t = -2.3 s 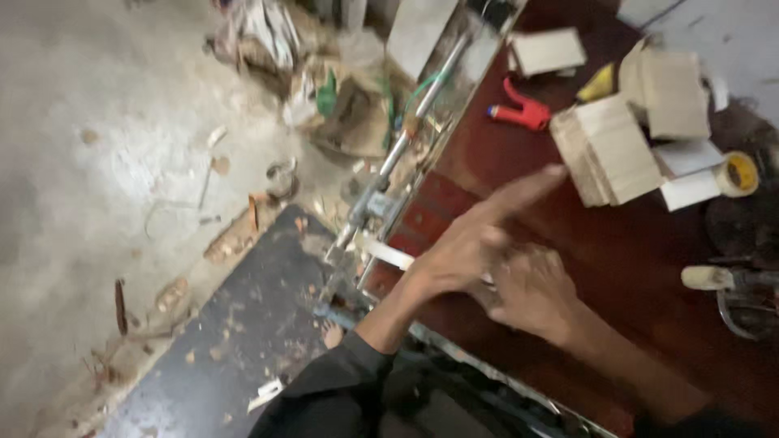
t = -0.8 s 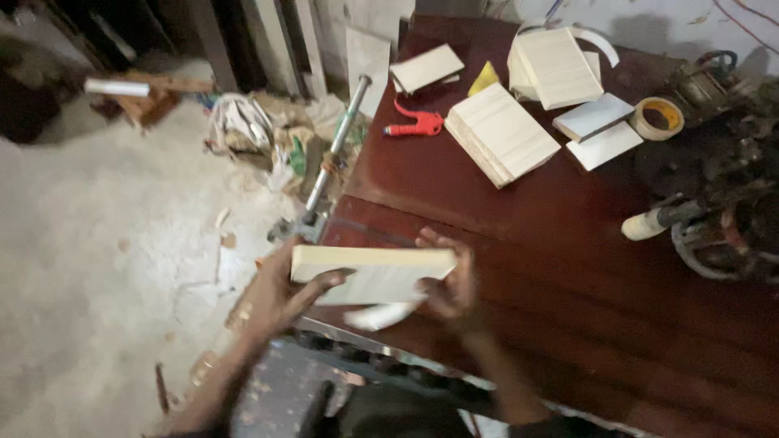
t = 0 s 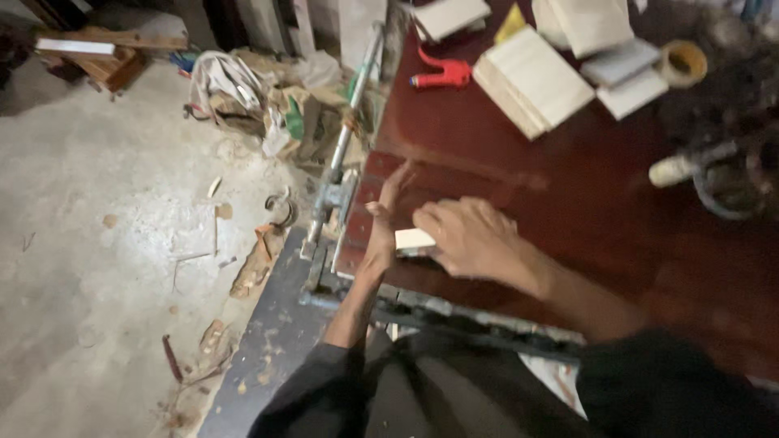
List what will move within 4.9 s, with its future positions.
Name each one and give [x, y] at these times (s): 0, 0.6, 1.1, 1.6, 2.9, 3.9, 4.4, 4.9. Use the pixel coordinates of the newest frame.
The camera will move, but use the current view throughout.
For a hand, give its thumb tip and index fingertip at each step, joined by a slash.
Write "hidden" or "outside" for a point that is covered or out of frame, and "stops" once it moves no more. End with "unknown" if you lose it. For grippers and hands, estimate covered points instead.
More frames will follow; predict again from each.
light wooden board with edge banding: [444, 242] [436, 241] [447, 246] [431, 247] [450, 246] [462, 225] [506, 226] [481, 222]
left hand: [379, 208]/[414, 144] [455, 223]/[434, 162] [381, 227]/[357, 191] [330, 220]/[316, 200] [461, 188]/[452, 148] [384, 212]/[379, 207] [399, 246]/[422, 213] [429, 238]/[421, 192]
right hand: [430, 252]/[425, 226] [517, 193]/[522, 129] [468, 240]/[488, 207] [425, 242]/[433, 216] [446, 248]/[466, 219] [536, 285]/[545, 232] [492, 285]/[502, 250] [501, 254]/[503, 221]

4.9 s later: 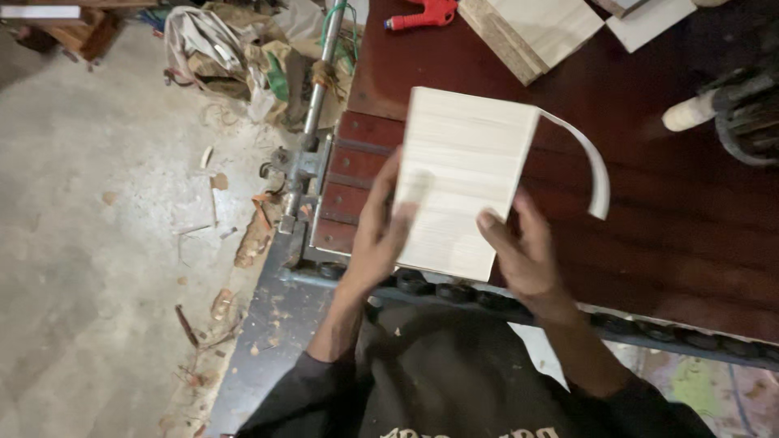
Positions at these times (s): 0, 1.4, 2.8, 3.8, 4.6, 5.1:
light wooden board with edge banding: [463, 183] [502, 165] [526, 154] outside stops
light wooden board with edge banding: [542, 24] [542, 24] [542, 24] [533, 11] [705, 201] [690, 207]
left hand: [402, 204]/[396, 151] [388, 216]/[398, 217] [469, 168]/[472, 148] [430, 134]/[426, 131] [500, 203]/[484, 225] [582, 98]/[587, 84]
right hand: [484, 217]/[490, 179] [512, 188]/[504, 167] [549, 147]/[579, 101] [491, 91]/[520, 22] [683, 264]/[711, 216] [686, 260]/[721, 224]

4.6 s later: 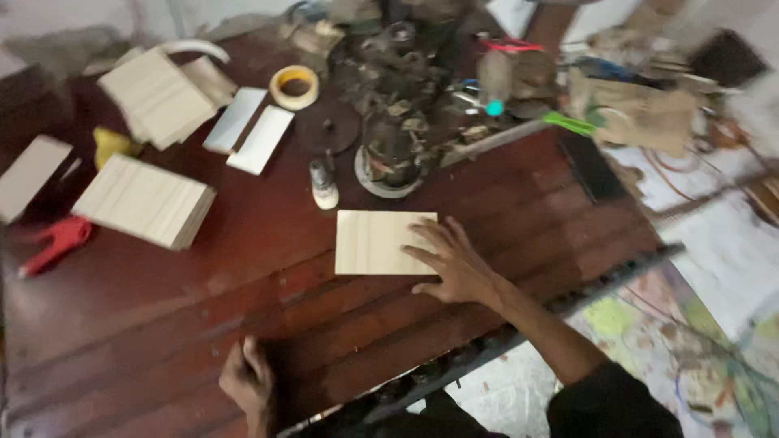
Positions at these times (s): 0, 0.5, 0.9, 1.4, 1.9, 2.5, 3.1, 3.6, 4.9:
light wooden board with edge banding: [386, 242] [386, 245] [393, 261] [408, 281] [425, 239] [446, 232] [307, 249] [312, 279] [296, 276]
left hand: [247, 340]/[251, 365] [241, 228]/[234, 218] [387, 302]/[351, 267] [391, 306]/[362, 275] [392, 291]/[372, 264] [340, 219]/[335, 213] [272, 285]/[270, 237] [336, 359]/[282, 330] [292, 342]/[275, 340]
right hand: [412, 294]/[400, 249] [415, 288]/[416, 246] [466, 163]/[463, 152] [448, 61]/[438, 59] [428, 266]/[414, 230] [421, 279]/[411, 238] [290, 299]/[280, 264] [280, 274]/[252, 273] [348, 294]/[342, 264]

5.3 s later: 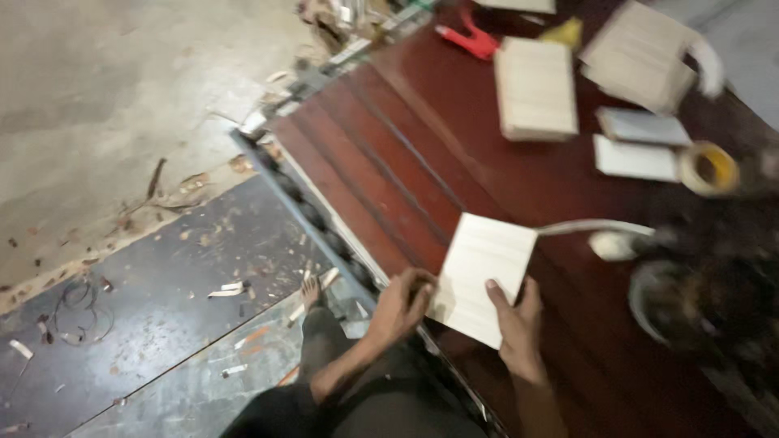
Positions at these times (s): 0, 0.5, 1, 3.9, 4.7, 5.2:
light wooden board with edge banding: [483, 279] [370, 129] [343, 121] hidden hidden [352, 117]
left hand: [426, 286]/[426, 276] [247, 231]/[248, 223] [303, 123]/[310, 101] [317, 28]/[304, 17] [308, 40]/[310, 60] [291, 128]/[283, 122]
right hand: [493, 283]/[510, 268] [375, 134]/[399, 91] [351, 132]/[362, 88] unknown

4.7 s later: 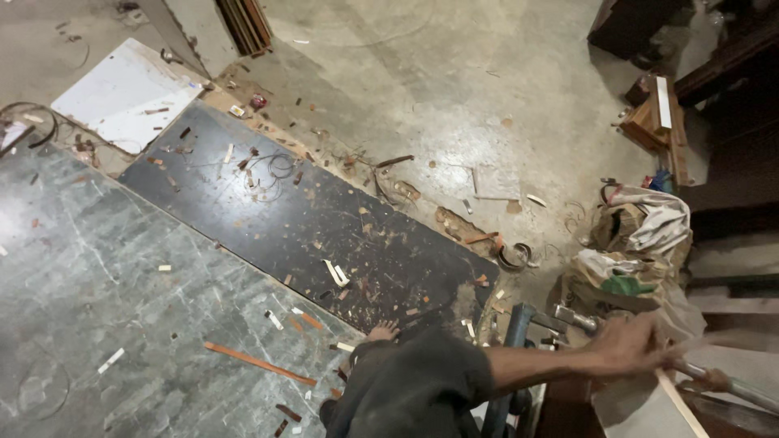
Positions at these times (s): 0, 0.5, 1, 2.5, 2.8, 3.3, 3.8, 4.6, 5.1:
light wooden board with edge banding: hidden outside outside outside [650, 435] outside [642, 418] outside hidden
left hand: [699, 370]/[663, 357] [582, 373]/[581, 358] [552, 415]/[560, 399] [589, 367]/[595, 377] [582, 361]/[569, 322] [586, 386]/[574, 370] [418, 334]/[407, 327] [740, 375]/outside outside

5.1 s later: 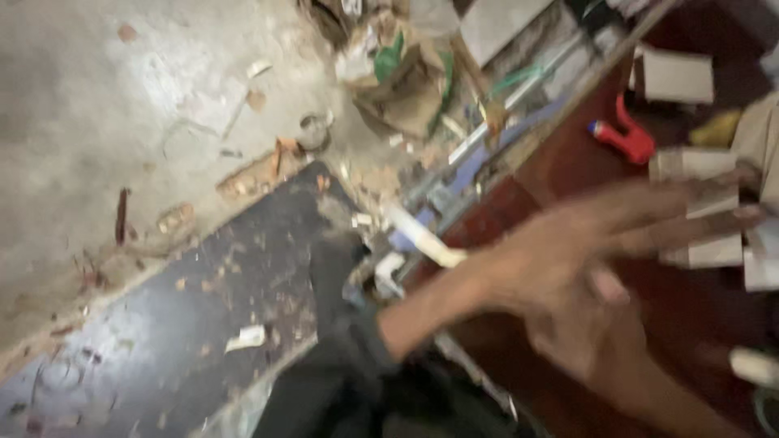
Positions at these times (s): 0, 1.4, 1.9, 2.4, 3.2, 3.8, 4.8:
light wooden board with edge banding: hidden [507, 287] [504, 280] [502, 274] [491, 247] [511, 263] hidden
left hand: [546, 241]/[559, 220] [719, 291]/[717, 145] [675, 373]/[750, 247] [483, 215]/[496, 207] [578, 322]/[590, 267] [441, 199]/[489, 154] [458, 212]/[496, 161]
right hand: [514, 282]/[540, 234] [498, 294]/[510, 277] [486, 282]/[497, 270] [492, 287]/[511, 272] [484, 277]/[516, 251] [538, 279]/[561, 251] [487, 260]/[490, 245]

